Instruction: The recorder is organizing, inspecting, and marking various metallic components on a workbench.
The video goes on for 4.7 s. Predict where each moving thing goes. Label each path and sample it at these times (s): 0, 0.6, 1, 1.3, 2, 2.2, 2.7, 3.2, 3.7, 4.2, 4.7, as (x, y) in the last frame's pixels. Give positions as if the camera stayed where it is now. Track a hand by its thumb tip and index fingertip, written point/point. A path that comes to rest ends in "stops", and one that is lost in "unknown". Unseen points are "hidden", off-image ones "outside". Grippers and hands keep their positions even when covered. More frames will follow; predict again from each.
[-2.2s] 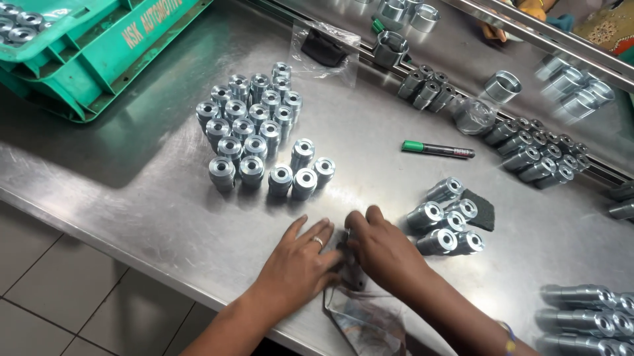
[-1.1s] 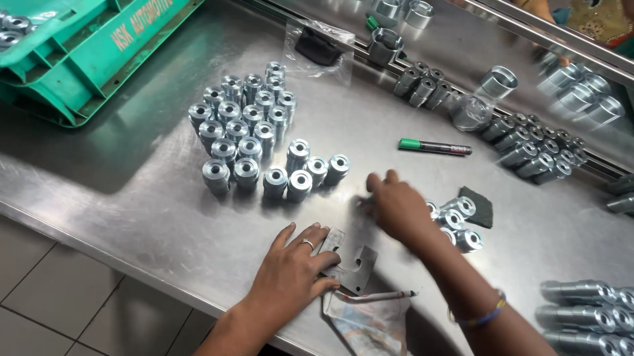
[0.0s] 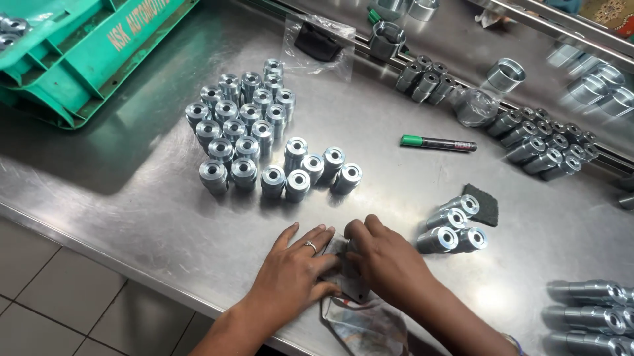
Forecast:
silver metal cylinder: (351, 252) (361, 180) stops
silver metal cylinder: (438, 240) (427, 244) (368, 243) (386, 209) (368, 199) stops
silver metal cylinder: (449, 220) (449, 220) (449, 220) (449, 220) (398, 236) (356, 263) (382, 174) stops
silver metal cylinder: (464, 206) (464, 206) (464, 206) (464, 206) (464, 206) (464, 206) (410, 238) (362, 266) (392, 200) stops
silver metal cylinder: (472, 239) (472, 239) (472, 239) (472, 239) (472, 239) (472, 239) (472, 239) (472, 239) (451, 240) (376, 273) (420, 196)
flat notched metal gauge: (348, 277) (356, 280) (353, 277) (357, 282) (355, 283) (355, 290) (362, 292) (358, 293) (367, 297) (376, 302) (355, 272)
left hand: (339, 294)/(335, 265) (338, 302)/(335, 273) (339, 301)/(337, 273) (340, 300)/(336, 273) (342, 306)/(339, 279) (342, 306)/(342, 279) (345, 318)/(346, 289) (345, 307)/(346, 278) (349, 318)/(350, 290) (362, 315)/(359, 291) (346, 306)/(344, 276)
right hand: (347, 258)/(353, 237) (437, 266)/(420, 226) (367, 246)/(371, 225) (378, 218)/(388, 199) (396, 242)/(404, 220) (363, 270)/(360, 246) (426, 197)/(430, 170) (368, 264)/(372, 241) (436, 231)/(451, 207) (377, 281)/(380, 264) (426, 205)/(430, 177)

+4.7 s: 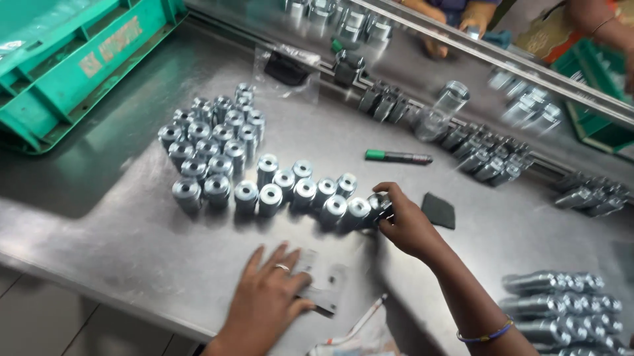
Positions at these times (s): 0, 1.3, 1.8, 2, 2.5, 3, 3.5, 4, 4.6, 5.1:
silver metal cylinder: (378, 207) (361, 195) stops
black marker with green end: (399, 157) (436, 162) (409, 161) (401, 171) (396, 171) (397, 174) (403, 172) (400, 171) (399, 171) (408, 165)
green marker cap: (374, 154) hidden (355, 267) (350, 266) (349, 267) (350, 266) (350, 266) (350, 265) (351, 266) (356, 260)
flat notched metal gauge: (323, 283) hidden (297, 260) stops
left hand: (316, 316)/(313, 287) (366, 260)/(350, 275) (358, 275)/(345, 266) (351, 272)/(337, 263) (351, 273)/(336, 262) (351, 273)/(335, 264) (350, 272)/(336, 262) (351, 272)/(336, 263) (351, 271)/(337, 262) (360, 266)/(348, 255)
right hand: (388, 216)/(390, 190) (414, 166)/(411, 183) (383, 170)/(383, 170) (372, 180)/(375, 178) (367, 182)/(371, 182) (366, 184)/(369, 183) (373, 179)/(376, 178) (371, 180)/(374, 179) (370, 181)/(374, 179) (379, 173)/(380, 172)

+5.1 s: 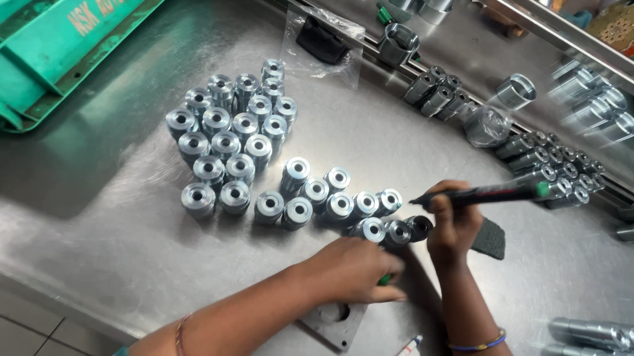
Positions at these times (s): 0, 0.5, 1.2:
black marker with green end: (480, 195) (457, 208) (433, 219)
green marker cap: (383, 280) (364, 225) hidden
left hand: (397, 304)/(381, 285) (394, 245)/(384, 198) (396, 246)/(391, 194)
right hand: (437, 197)/(434, 191) (410, 225)/(410, 213) (377, 235)/(379, 221)

